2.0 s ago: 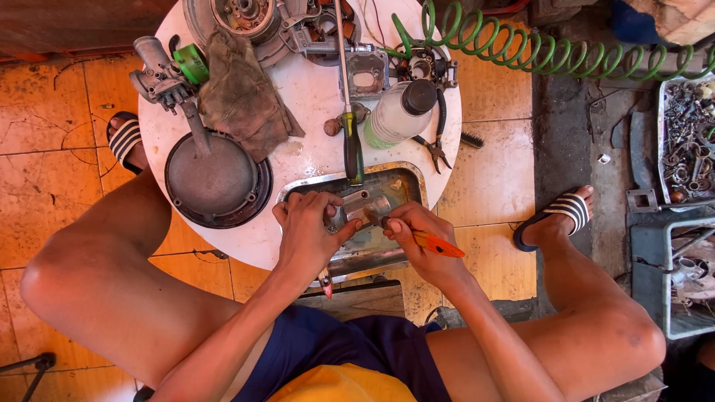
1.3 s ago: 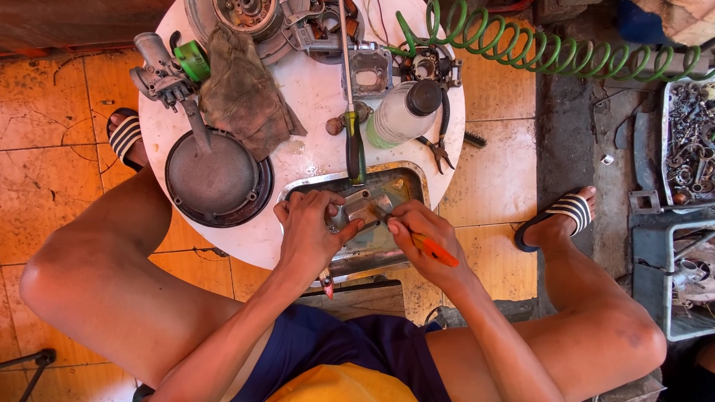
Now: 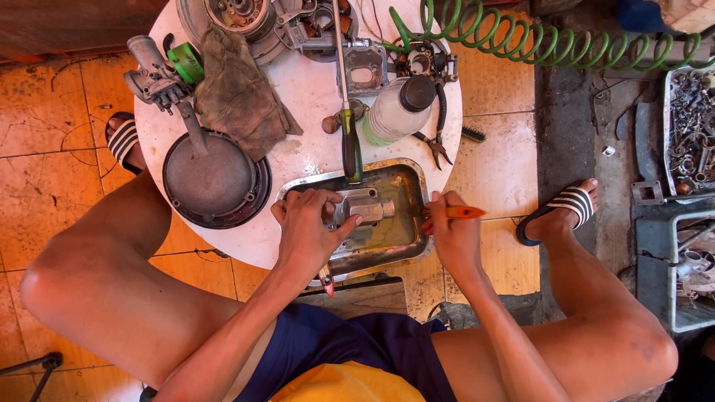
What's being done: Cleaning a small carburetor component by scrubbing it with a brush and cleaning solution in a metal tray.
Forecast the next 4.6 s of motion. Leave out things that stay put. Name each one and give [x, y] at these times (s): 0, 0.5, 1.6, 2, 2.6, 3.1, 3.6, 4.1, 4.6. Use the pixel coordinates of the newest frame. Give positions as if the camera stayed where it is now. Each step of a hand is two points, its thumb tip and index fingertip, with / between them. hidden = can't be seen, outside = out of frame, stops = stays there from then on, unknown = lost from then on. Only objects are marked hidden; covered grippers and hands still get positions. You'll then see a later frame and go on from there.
orange-handled brush: [449, 212] [458, 236] [413, 243] [411, 246] [418, 243] [419, 244] [445, 239] [414, 273] [410, 266]
right hand: [434, 195]/[426, 212] [448, 209]/[423, 219] [389, 226]/[386, 243] [382, 228]/[384, 240] [397, 224]/[395, 241] [399, 224]/[398, 242] [435, 217]/[422, 238] [394, 253]/[390, 259] [390, 248]/[388, 250]

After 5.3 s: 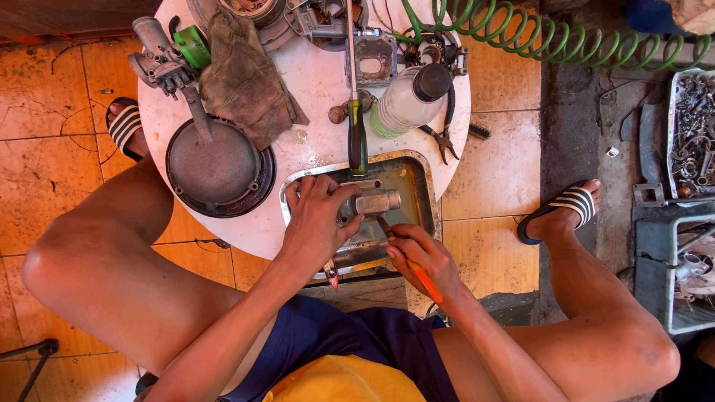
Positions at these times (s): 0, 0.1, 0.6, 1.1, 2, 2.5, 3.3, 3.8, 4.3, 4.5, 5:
orange-handled brush: [410, 261] [425, 253] [416, 270] [403, 273] [421, 270] [446, 230] [378, 271] [367, 249] [374, 250] stops
left hand: [358, 217]/[358, 194] [358, 217]/[358, 194] [360, 215]/[359, 192] [357, 213]/[362, 194] [358, 210]/[361, 193] [359, 223]/[357, 187] [340, 229]/[344, 182] stops
right hand: [388, 245]/[387, 243] [413, 233]/[404, 241] [400, 255]/[393, 250] [383, 260]/[383, 251] [403, 254]/[398, 249] [434, 207]/[419, 218] [356, 260]/[359, 253] [342, 233]/[347, 231] [348, 239]/[351, 241] stops

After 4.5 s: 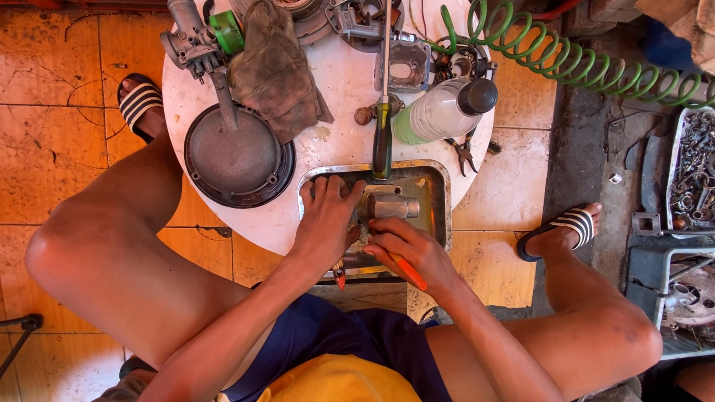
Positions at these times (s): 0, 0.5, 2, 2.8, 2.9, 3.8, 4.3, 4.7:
orange-handled brush: [394, 258] [398, 258] [439, 242] [392, 279] [391, 281] [395, 281] [405, 273] [427, 273]
right hand: [369, 244]/[373, 247] [370, 244]/[376, 250] [426, 229]/[427, 238] [368, 261]/[370, 258] [365, 267]/[369, 263] [368, 264]/[373, 264] [382, 261]/[384, 261] [407, 256]/[405, 257]

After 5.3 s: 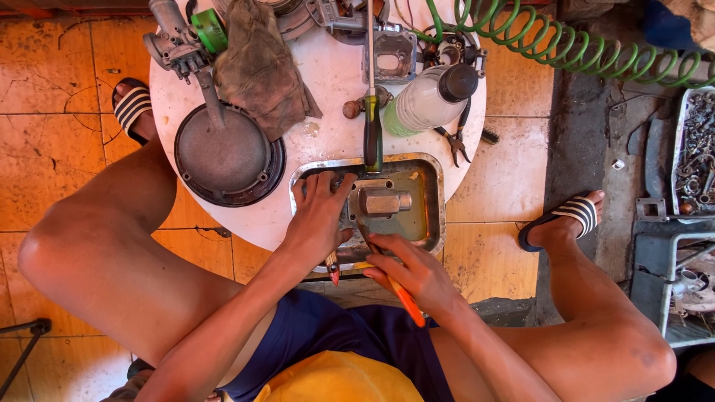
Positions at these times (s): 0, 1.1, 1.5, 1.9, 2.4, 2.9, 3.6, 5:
orange-handled brush: [392, 277] [404, 194] [401, 191] [411, 187] [429, 179] [460, 193] [459, 207] [463, 206]
small metal carburetor component: [379, 201] [365, 202] [363, 197] [366, 199] [373, 200] [378, 202] stops
left hand: [345, 232]/[353, 179] [362, 229]/[336, 186] [378, 232]/[363, 212] [380, 232]/[379, 195] [383, 227]/[380, 192] [376, 216]/[381, 192] [361, 212]/[385, 194] [360, 213]/[384, 202]
right hand: [368, 264]/[370, 259] [373, 177]/[373, 192] [372, 172]/[372, 190] [384, 164]/[380, 181] [403, 159]/[397, 182] [444, 172]/[434, 191] [447, 185]/[428, 197] [459, 183]/[435, 200]

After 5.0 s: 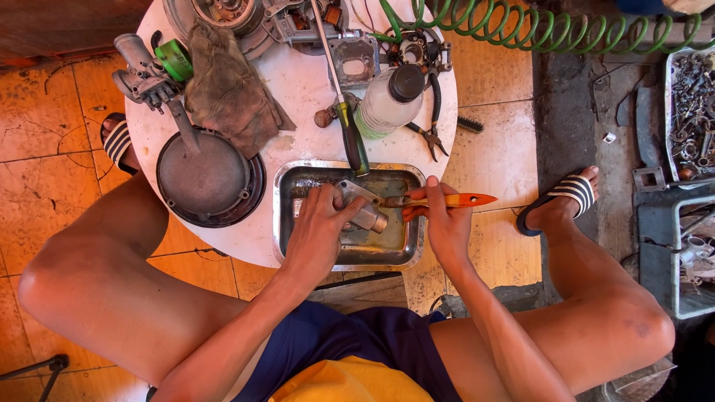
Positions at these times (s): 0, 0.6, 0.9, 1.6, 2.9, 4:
orange-handled brush: [442, 201] [432, 200] [440, 187] [408, 190] [400, 179] [419, 219]
right hand: [435, 179]/[414, 198] [417, 179]/[404, 196] [430, 166]/[409, 183] [380, 173]/[373, 186] [381, 163]/[371, 184] [398, 198]/[390, 212]

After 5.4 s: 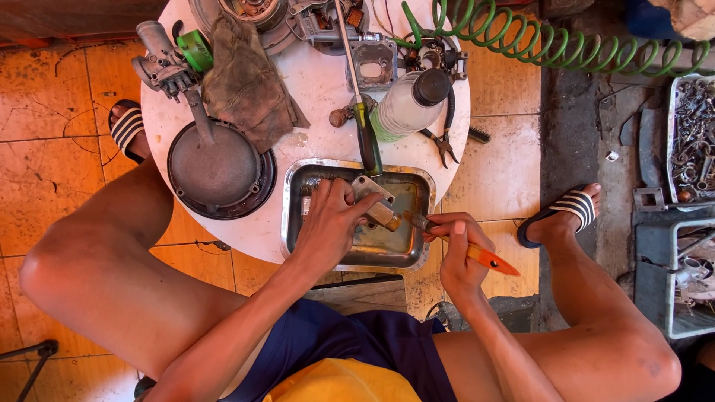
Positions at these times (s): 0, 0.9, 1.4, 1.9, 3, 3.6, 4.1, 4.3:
orange-handled brush: [467, 248] [422, 261] [422, 244] [406, 282] [370, 259] stops
left hand: [367, 212]/[381, 198] [365, 214]/[372, 191] [364, 212]/[370, 191] [349, 203]/[343, 182] [335, 203]/[342, 202] [338, 196]/[344, 193] stops
right hand: [464, 220]/[434, 234] [403, 233]/[394, 235] [403, 220]/[388, 226] [384, 261]/[381, 262] [353, 238]/[344, 229] [350, 245]/[341, 235] stops

